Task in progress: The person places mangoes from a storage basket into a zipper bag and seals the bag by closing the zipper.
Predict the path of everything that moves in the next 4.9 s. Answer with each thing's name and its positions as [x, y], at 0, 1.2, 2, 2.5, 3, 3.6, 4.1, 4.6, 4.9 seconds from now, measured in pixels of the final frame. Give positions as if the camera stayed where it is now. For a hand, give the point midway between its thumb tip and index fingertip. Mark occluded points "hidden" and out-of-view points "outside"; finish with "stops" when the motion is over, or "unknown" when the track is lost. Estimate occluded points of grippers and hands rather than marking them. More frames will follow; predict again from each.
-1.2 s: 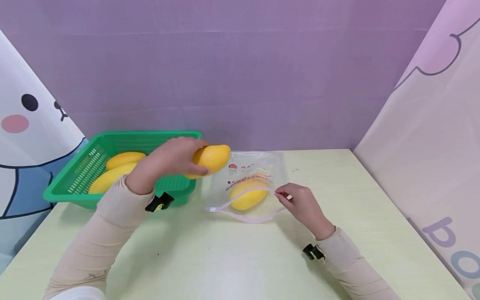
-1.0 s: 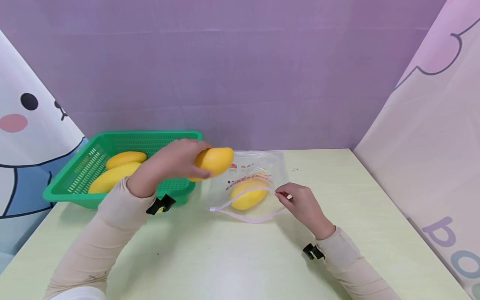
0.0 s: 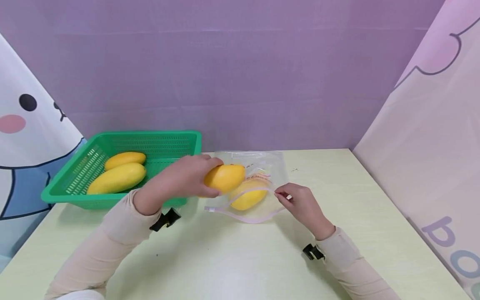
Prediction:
plump orange-yellow mango: [223, 179] [239, 197] [249, 210] [253, 214] [256, 212] [256, 210] [257, 209] stops
left hand: [220, 181] [235, 199] [244, 212] [249, 216] [254, 214] [256, 212] [257, 210] [257, 205] [257, 202]

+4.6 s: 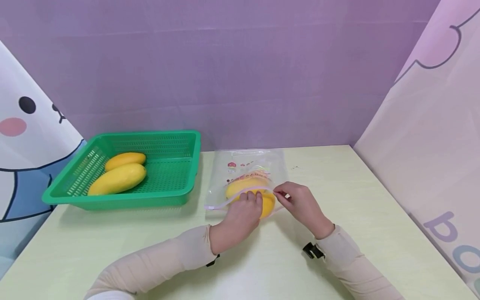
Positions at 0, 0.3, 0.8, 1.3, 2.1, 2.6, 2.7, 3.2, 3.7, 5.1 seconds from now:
oval yellow mango: [247, 187] [247, 187] [246, 185] [245, 181] stops
left hand: [257, 203] [257, 200] [258, 197] [257, 196] [257, 193] [257, 192] [257, 192] [258, 192] [260, 196] [252, 211]

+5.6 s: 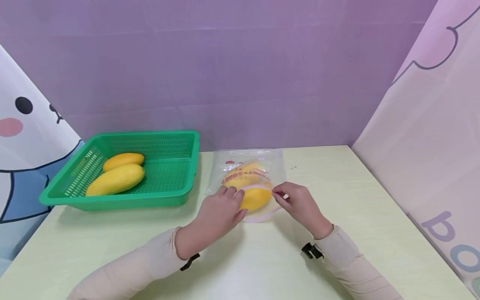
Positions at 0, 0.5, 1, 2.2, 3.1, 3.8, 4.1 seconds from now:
left hand: [241, 204] [230, 196] [219, 186] [207, 171] [192, 160] [182, 150] unknown

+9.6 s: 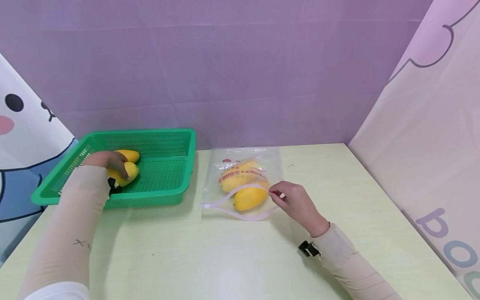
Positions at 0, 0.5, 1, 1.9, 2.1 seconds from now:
long yellow mango: [114, 176] [116, 173] [120, 168] [127, 159] [130, 158]
left hand: [125, 170] [128, 166] [130, 161] [141, 147] [144, 146]

